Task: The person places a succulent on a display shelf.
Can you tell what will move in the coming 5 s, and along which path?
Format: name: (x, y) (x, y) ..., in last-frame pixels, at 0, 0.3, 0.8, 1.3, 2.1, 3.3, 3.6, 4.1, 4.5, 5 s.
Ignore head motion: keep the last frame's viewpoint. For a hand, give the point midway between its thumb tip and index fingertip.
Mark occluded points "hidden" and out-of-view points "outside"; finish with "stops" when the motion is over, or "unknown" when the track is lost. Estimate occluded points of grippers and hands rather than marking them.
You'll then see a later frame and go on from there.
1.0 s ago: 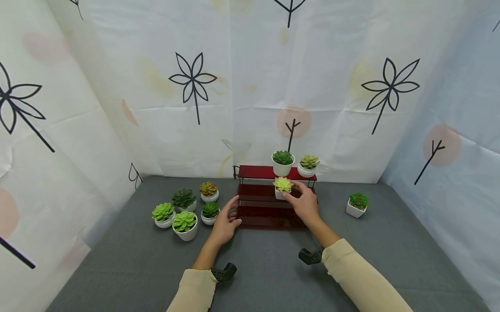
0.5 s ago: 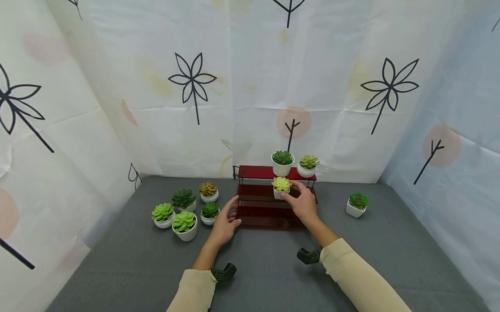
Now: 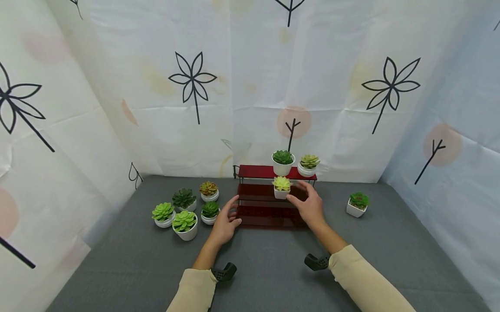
green succulent in square white pot: (357, 205) (357, 205) (357, 205) (357, 205) (357, 205) (358, 204) (358, 205) (357, 204) (355, 205) (347, 203)
right hand: (292, 189) (301, 195) (320, 197) (337, 196) (359, 198) (364, 206) (364, 206) (362, 207) (362, 208) (354, 205)

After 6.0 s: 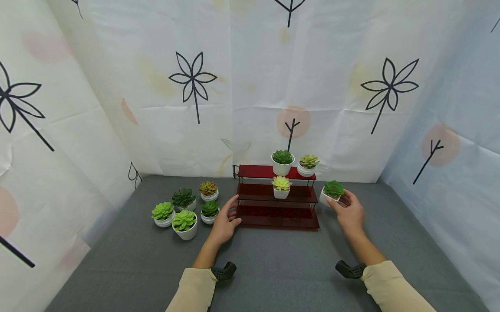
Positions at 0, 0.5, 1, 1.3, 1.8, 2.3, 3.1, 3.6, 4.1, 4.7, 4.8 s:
green succulent in square white pot: (331, 193) (326, 191) (318, 190) (314, 189) (309, 189) stops
right hand: (336, 195) (329, 192) (322, 190) (318, 190) (313, 189) (313, 189) (312, 189) (317, 200) (315, 206) (313, 210) (313, 210)

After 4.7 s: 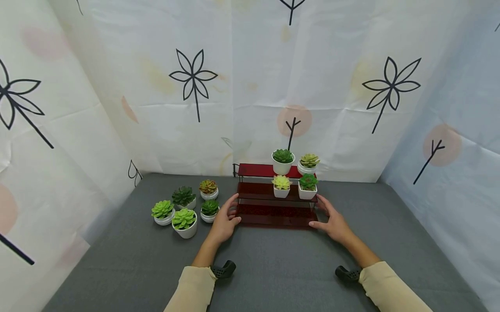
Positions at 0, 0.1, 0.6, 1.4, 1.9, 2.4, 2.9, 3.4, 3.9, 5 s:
left hand: (238, 207) (237, 207) (238, 207) (238, 207) (238, 209) (235, 218) (226, 216) (192, 208) (168, 208) (155, 210)

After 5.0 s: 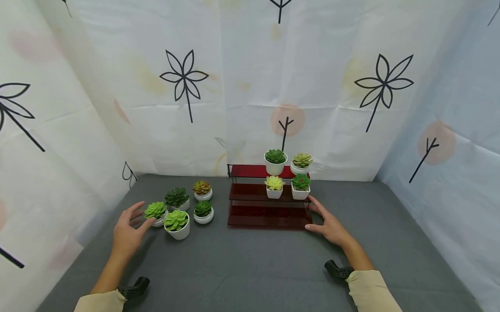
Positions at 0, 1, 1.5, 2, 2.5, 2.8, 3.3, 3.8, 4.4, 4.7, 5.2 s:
lime-green succulent in small ribbed round pot: (156, 214) (156, 213) (155, 213) (148, 210) (152, 197) (165, 190) (186, 186) (203, 179) (221, 169) (226, 168) (231, 168)
left hand: (146, 211) (150, 216) (152, 217) (144, 214) (147, 199) (160, 192) (183, 187) (198, 181) (217, 171) (222, 169) (229, 169)

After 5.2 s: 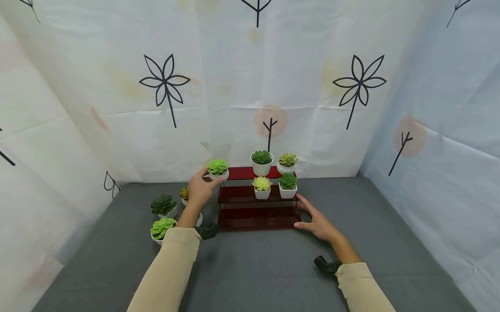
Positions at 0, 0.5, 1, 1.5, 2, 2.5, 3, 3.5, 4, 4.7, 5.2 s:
lime-green succulent in small ribbed round pot: (218, 171) (227, 168) (228, 168) (232, 166) stops
left hand: (216, 172) (223, 170) (223, 172) (226, 170) (226, 170) (217, 176) (214, 185) (203, 199) (188, 211) (176, 220) (168, 223)

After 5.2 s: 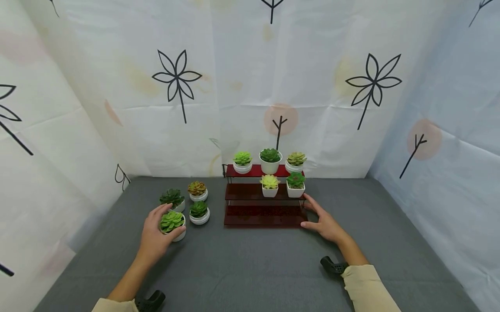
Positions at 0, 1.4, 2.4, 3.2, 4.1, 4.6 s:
light green succulent in large round white pot: (173, 226) (173, 226) (177, 219) (198, 209) (225, 197) (232, 189)
left hand: (176, 217) (169, 225) (174, 218) (195, 208) (223, 194) (229, 187)

